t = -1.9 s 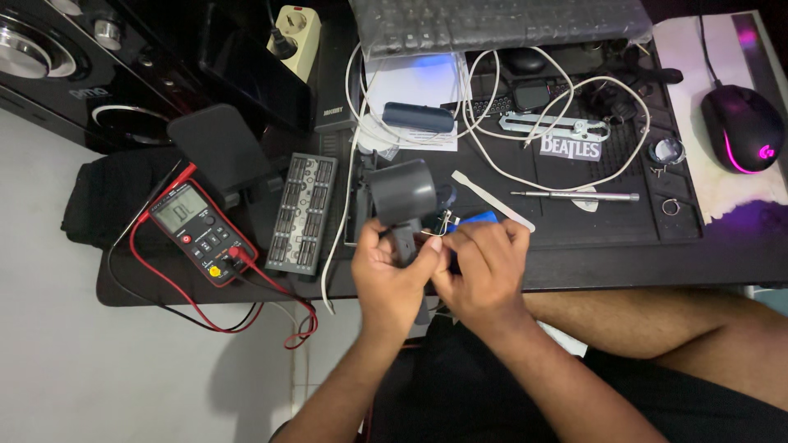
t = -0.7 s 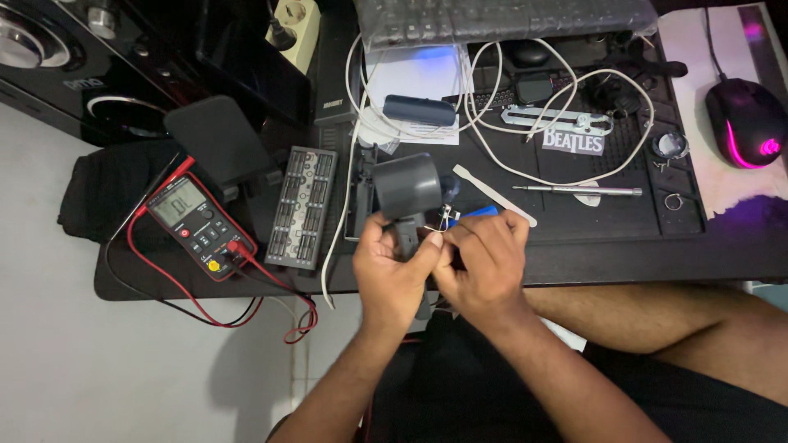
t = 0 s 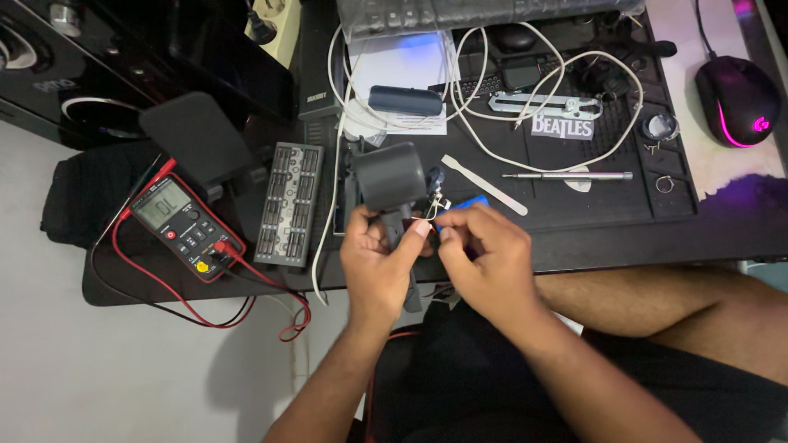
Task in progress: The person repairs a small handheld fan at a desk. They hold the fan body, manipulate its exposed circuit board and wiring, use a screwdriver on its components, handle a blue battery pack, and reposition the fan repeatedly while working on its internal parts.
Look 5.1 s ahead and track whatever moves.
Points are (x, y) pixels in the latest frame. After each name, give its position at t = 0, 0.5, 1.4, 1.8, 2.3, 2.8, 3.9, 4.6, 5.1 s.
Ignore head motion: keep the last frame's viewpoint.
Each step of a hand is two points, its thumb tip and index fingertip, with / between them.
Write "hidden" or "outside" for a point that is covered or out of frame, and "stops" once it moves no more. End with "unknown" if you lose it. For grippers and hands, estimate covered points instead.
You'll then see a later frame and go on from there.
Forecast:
gray handheld fan: (392, 202) (396, 201) (398, 204) (396, 208) (397, 206) (402, 208) stops
blue battery pack: (467, 209) (467, 209) (464, 209) (462, 212) (462, 213) (464, 210) (468, 205) (461, 225) (457, 227)
right hand: (445, 232)/(443, 224) (442, 235)/(438, 227) (434, 231)/(439, 218) stops

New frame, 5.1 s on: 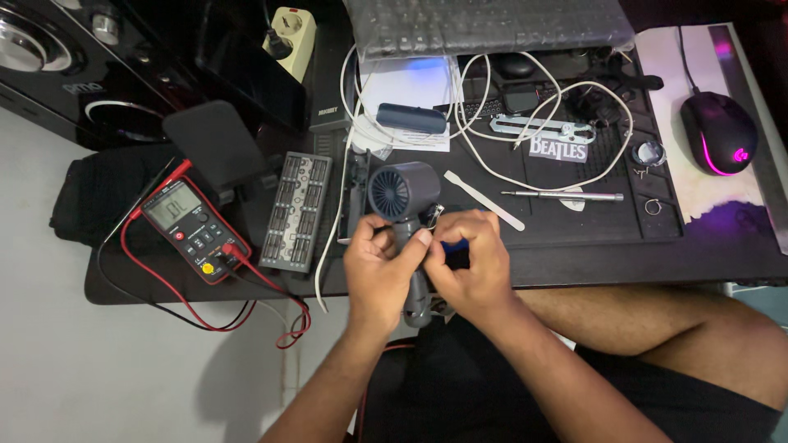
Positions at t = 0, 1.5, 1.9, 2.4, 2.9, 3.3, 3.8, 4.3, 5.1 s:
flat metal pry tool: (484, 201) (484, 201) (484, 201) (473, 185) (464, 183) (464, 184) (463, 182) (456, 187) hidden
right hand: (431, 240)/(450, 235) (449, 244)/(452, 235) (488, 219)/(490, 209) (485, 193)/(486, 181) (480, 194)/(474, 179) (484, 191)/(476, 176) (483, 194)/(483, 186) (493, 191)/(481, 181) (502, 177)/(507, 166)

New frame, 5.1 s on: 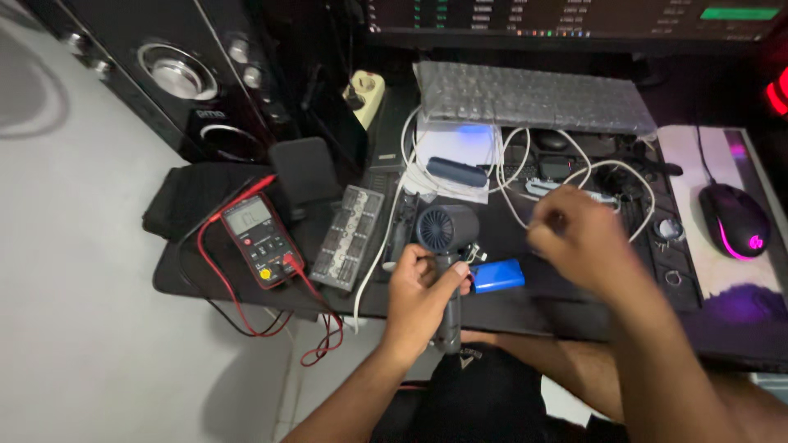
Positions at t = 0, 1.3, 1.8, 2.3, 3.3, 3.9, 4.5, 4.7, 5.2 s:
flat metal pry tool: hidden (472, 281) (471, 284) hidden hidden (533, 257) (564, 271) stops
right hand: (535, 232)/(540, 223) (474, 299)/(485, 294) (463, 292)/(477, 306) (463, 290)/(478, 304) (497, 288)/(502, 291) (549, 265)/(545, 256) (494, 288)/(494, 275) (482, 281)/(484, 270) (479, 281)/(485, 275)

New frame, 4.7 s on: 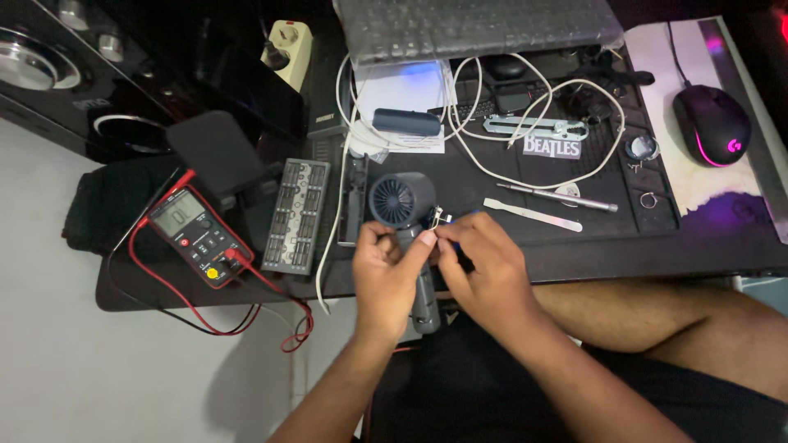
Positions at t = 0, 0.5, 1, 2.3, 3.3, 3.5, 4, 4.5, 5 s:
gray handheld fan: (405, 226) (405, 228) (403, 223) (400, 206) (397, 210) (390, 211) stops
left hand: (425, 235)/(402, 227) (430, 236)/(405, 226) (424, 233)/(404, 224) (397, 217)/(407, 218) (395, 221)/(409, 228) (395, 219)/(402, 223) (412, 224)/(402, 218) (414, 230)/(403, 215) (408, 233)/(402, 218)
right hand: (441, 243)/(441, 231) (440, 242)/(444, 236) (446, 240)/(447, 232) (452, 239)/(462, 209) (433, 240)/(452, 202) (429, 239)/(444, 198) (427, 236)/(446, 198) (428, 237)/(449, 199) (430, 240)/(458, 216)

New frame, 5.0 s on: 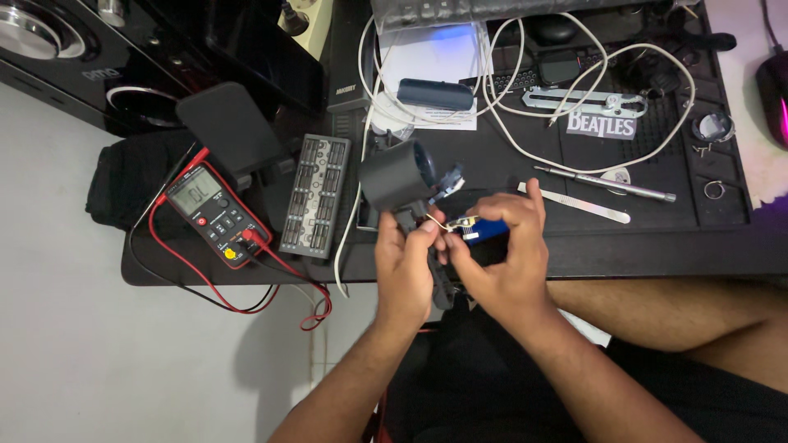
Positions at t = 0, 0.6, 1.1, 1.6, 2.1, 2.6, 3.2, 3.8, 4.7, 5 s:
gray handheld fan: (408, 204) (402, 202) (410, 201) (414, 199) (421, 201) (421, 202) (428, 209) stops
blue battery pack: (488, 229) (483, 227) (484, 227) (486, 221) (492, 210) (493, 211) (476, 214) (487, 210) (479, 221) (479, 228)
small green circuit board: (464, 225) (457, 215) (457, 218) (459, 208) (463, 206) (464, 206) (459, 213) stops
left hand: (429, 225)/(424, 209) (431, 223)/(421, 207) (433, 226)/(430, 203) (443, 226)/(430, 206) (448, 227)/(431, 195) (453, 226)/(433, 191) (458, 230)/(436, 199) stops
right hand: (454, 234)/(487, 211) (449, 234)/(479, 201) (465, 228)/(475, 199) (474, 226)/(483, 204) (460, 235)/(466, 228) stops

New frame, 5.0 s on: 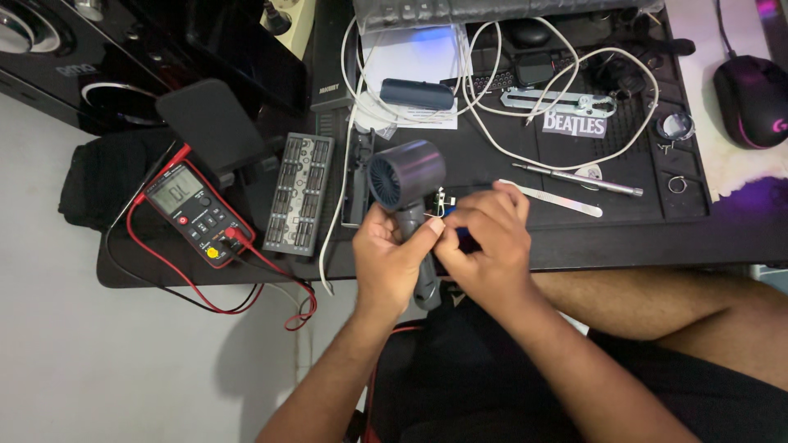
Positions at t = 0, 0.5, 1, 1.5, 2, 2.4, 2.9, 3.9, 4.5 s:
blue battery pack: (461, 221) (461, 225) (462, 226) (458, 219) (471, 214) (472, 216) (473, 217) (482, 215) (474, 216)
right hand: (444, 226)/(452, 222) (443, 226)/(451, 223) (443, 227)/(450, 223) (449, 229)/(455, 217) (455, 218)/(467, 201) (449, 221)/(463, 197) (450, 220)/(462, 203) (458, 209)/(468, 199) (453, 216)/(460, 204)

